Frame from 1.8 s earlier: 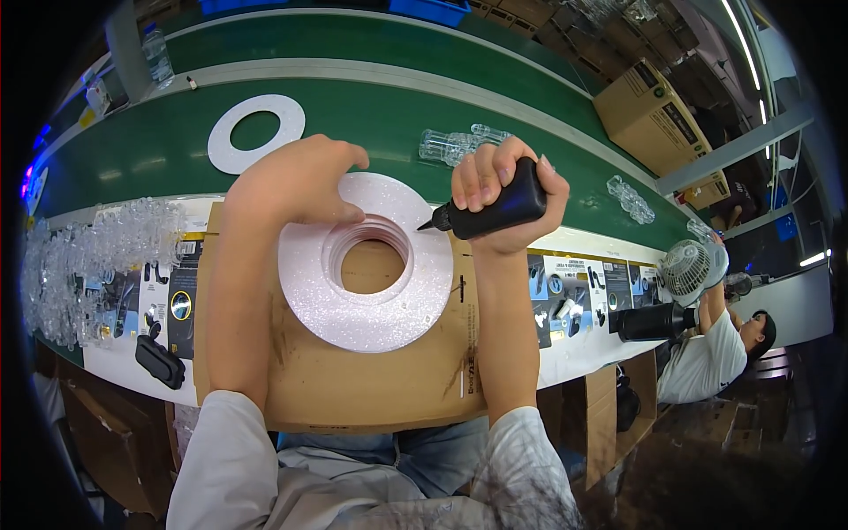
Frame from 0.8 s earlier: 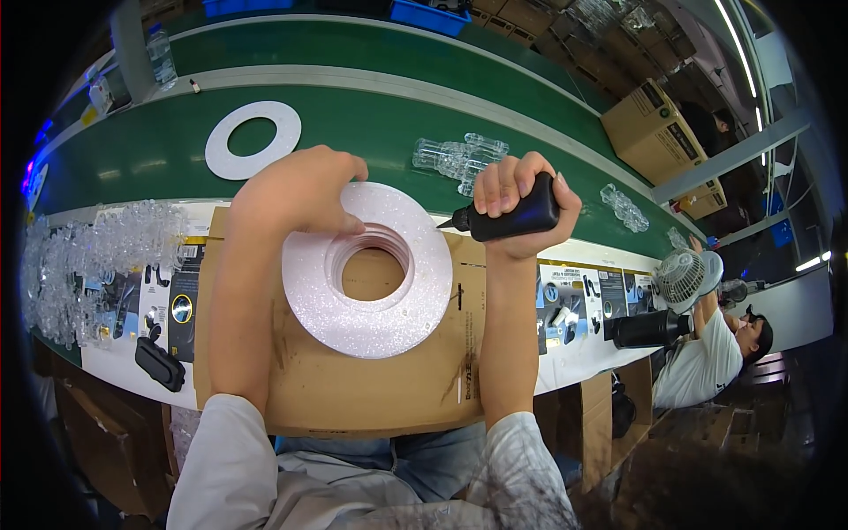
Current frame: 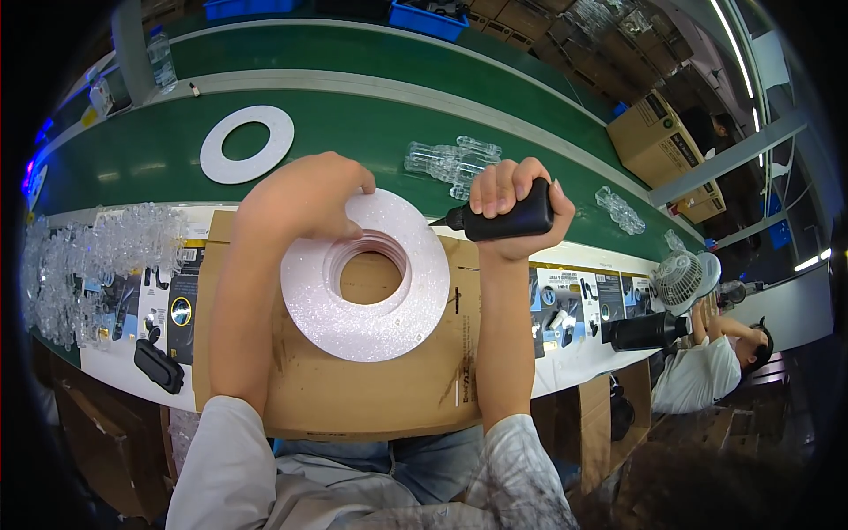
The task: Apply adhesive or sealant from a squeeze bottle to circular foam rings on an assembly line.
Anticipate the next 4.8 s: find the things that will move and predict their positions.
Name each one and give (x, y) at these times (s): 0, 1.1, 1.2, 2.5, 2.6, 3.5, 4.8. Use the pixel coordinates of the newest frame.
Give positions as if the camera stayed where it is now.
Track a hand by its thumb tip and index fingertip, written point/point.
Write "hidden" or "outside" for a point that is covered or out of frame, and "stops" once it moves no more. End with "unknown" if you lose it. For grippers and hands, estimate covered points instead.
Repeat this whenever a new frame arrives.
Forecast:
black squeeze bottle: (505, 215) (488, 221) (487, 222) (481, 223) (481, 223) (498, 212) (488, 218)
left hand: (349, 230)/(360, 189) (351, 236)/(361, 189) (351, 236)/(360, 189) (357, 245)/(354, 198) stops
right hand: (561, 183)/(526, 196) (545, 184)/(507, 201) (544, 185)/(506, 201) (537, 188)/(500, 204) (535, 188)/(498, 204) (555, 184)/(519, 193) (546, 194)/(508, 201)

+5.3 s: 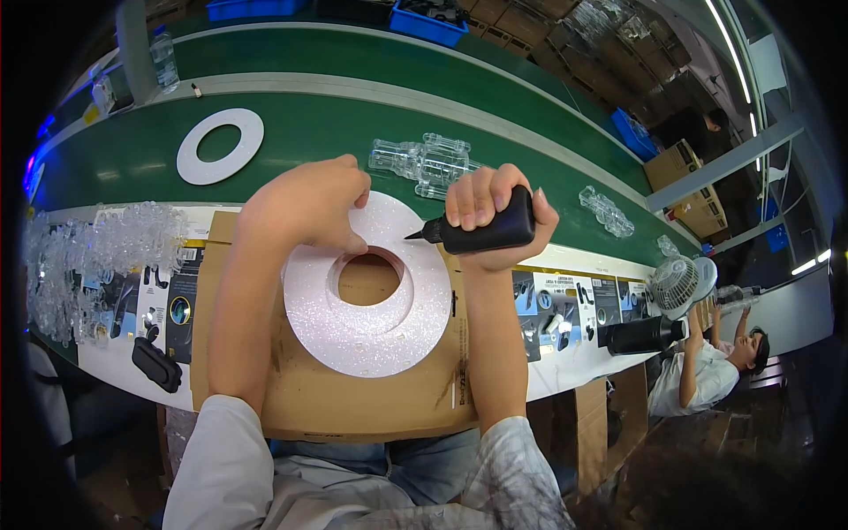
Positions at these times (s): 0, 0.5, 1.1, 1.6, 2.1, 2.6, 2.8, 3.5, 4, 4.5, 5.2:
black squeeze bottle: (485, 225) (479, 229) (498, 223) (547, 218) (545, 213) (539, 218) (527, 215) (492, 222) (484, 225) (492, 221) (503, 223)
white glittery foam ring: (367, 285) (366, 286) (361, 278) (280, 134) (303, 148) (302, 136) stops
white glittery foam ring: (220, 144) (220, 144) (220, 144) (220, 144) (220, 144) (202, 144) (205, 133) stops
left hand: (352, 248)/(350, 206) (352, 249)/(352, 205) (352, 247)/(351, 205) (253, 146)/(232, 143) (273, 150)/(256, 143) (233, 142)/(223, 151) (298, 143)/(282, 151) (347, 236)/(344, 195) (345, 231)/(343, 190) (339, 230)/(336, 187) (339, 232)/(336, 189)
right hand: (546, 189)/(506, 207) (537, 197)/(500, 211) (566, 194)/(531, 201) (596, 202)/(577, 206) (596, 198)/(573, 198) (588, 197)/(567, 203) (576, 187)/(553, 195) (537, 178)/(507, 198) (529, 180)/(495, 200) (537, 174)/(504, 196) (551, 184)/(516, 203)

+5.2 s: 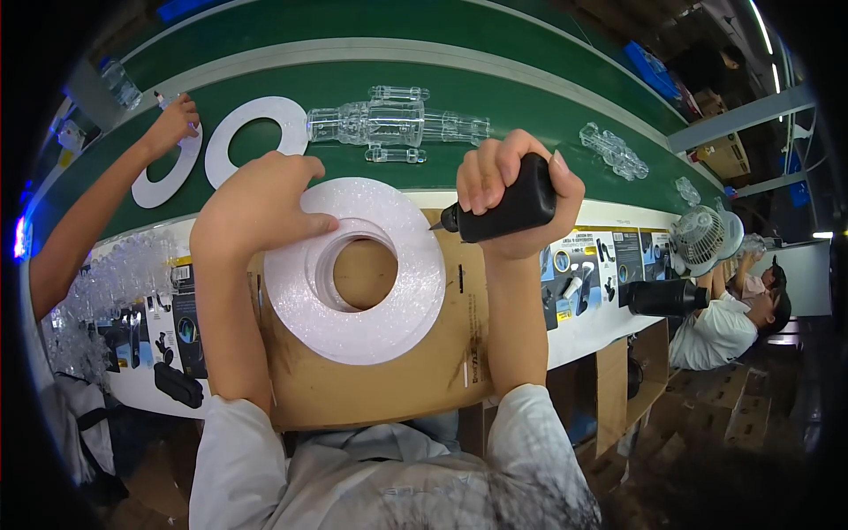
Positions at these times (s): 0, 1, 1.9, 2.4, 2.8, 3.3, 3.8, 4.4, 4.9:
black squeeze bottle: (504, 205) (509, 212) (498, 213) (498, 213) (495, 220) (480, 225) (474, 226) (484, 233) (477, 230)
left hand: (323, 227)/(313, 177) (321, 235)/(316, 196) (340, 242)/(338, 198) (345, 236)/(339, 206) (338, 237)/(327, 212) (343, 236)/(327, 216) (333, 241)/(312, 215) (333, 232)/(329, 196) (338, 243)/(348, 185)
right hand: (562, 154)/(518, 180) (577, 169)/(530, 190) (564, 170)/(514, 192) (557, 170)/(512, 192) (569, 178)/(518, 197) (551, 191)/(499, 207) (541, 189)/(491, 206) (563, 194)/(508, 214) (544, 188)/(494, 212)

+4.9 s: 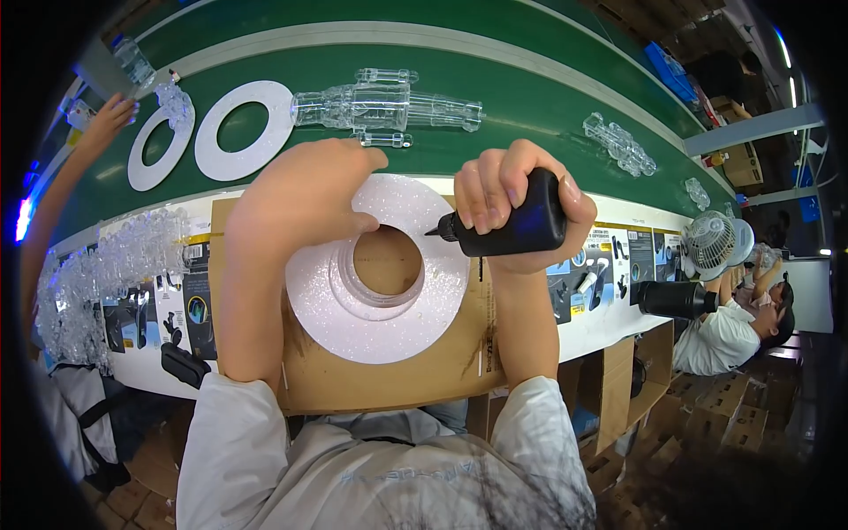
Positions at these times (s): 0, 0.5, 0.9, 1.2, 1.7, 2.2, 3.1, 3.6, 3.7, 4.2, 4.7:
black squeeze bottle: (507, 219) (500, 218) (531, 211) (524, 204) (520, 201) (520, 182) (441, 162) (462, 174) (460, 177) (451, 192) (447, 191)
white glittery foam ring: (376, 268) (376, 268) (377, 268) (377, 267) (376, 268) (358, 265) (381, 255) stops
left hand: (359, 225)/(372, 166) (351, 237)/(356, 181) (350, 234)/(356, 179) (349, 232)/(358, 179) (351, 228)/(358, 175) (356, 217)/(363, 162) (449, 209)/(436, 144) (521, 191)/(499, 132) (527, 160)/(488, 139) (516, 138)/(488, 142) (493, 143)/(469, 141)
right hand: (576, 182)/(525, 202) (564, 180)/(513, 200) (605, 173)/(555, 192) (594, 171)/(547, 187) (587, 166)/(539, 183) (598, 155)/(541, 126) (464, 205)/(492, 104) (432, 222)/(446, 187) (426, 224)/(442, 186) (423, 212)/(428, 159) (422, 209)/(432, 175)

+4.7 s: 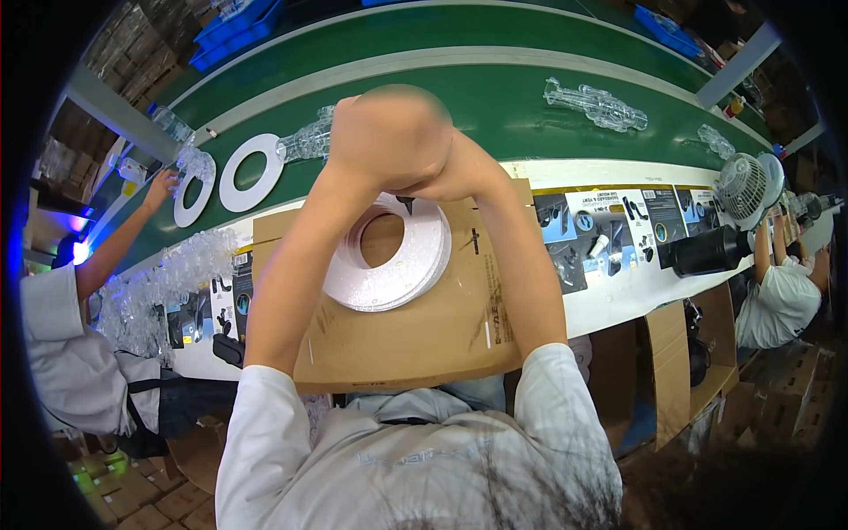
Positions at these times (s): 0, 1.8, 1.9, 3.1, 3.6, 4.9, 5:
black squeeze bottle: (405, 170) (393, 149) (392, 148) hidden hidden hidden hidden
left hand: (430, 122)/(411, 127) (439, 115)/(418, 118) (438, 116)/(417, 118) (432, 127)/(413, 127) (442, 123)/(425, 122) (462, 112)/(445, 110) (462, 110)/(442, 111)
right hand: (390, 188)/(393, 161) (391, 165)/(405, 146) (391, 165)/(404, 147) (379, 170)/(384, 137) (389, 146)/(396, 129) (402, 160)/(413, 108) (401, 162)/(416, 107)

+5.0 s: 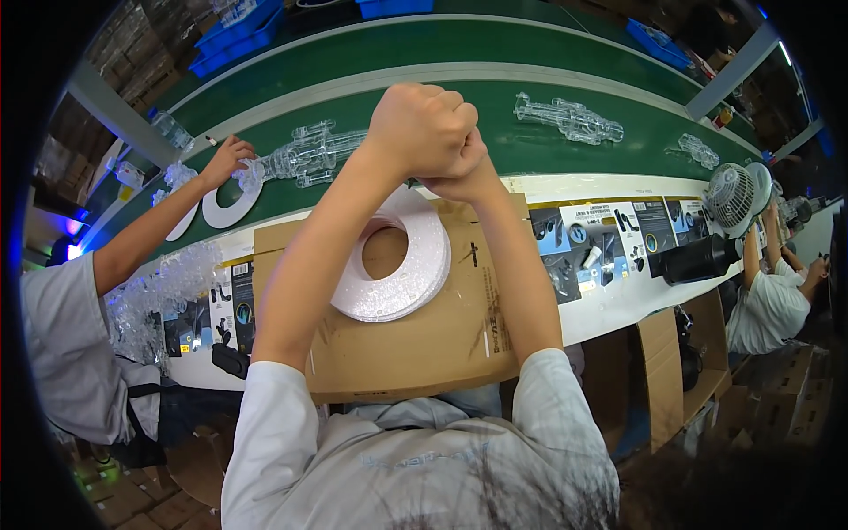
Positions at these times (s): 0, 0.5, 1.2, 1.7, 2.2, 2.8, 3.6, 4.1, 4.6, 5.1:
black squeeze bottle: hidden (412, 153) (461, 113) (542, 108) (389, 143) (404, 159) (412, 171) (414, 164) (383, 142) (376, 135)
white glittery foam ring: (382, 250) (382, 250) (369, 247) (422, 107) (426, 122) (426, 122) hidden hidden hidden hidden
left hand: (464, 129)/(445, 130) (462, 130)/(439, 132) (338, 228)/(308, 217) (396, 93)/(377, 80) (369, 74)/(387, 84) (438, 162)/(389, 149) (411, 157)/(376, 164) (413, 153)/(385, 148) (374, 128)/(351, 128) (369, 124)/(353, 127)
right hand: (402, 178)/(417, 124) (404, 170)/(416, 147) (418, 134)/(431, 119) (484, 112)/(504, 101) (363, 172)/(384, 167) (380, 196)/(385, 177) (385, 199)/(396, 179) (380, 187)/(394, 169) (371, 173)/(377, 150) (368, 165)/(376, 156)

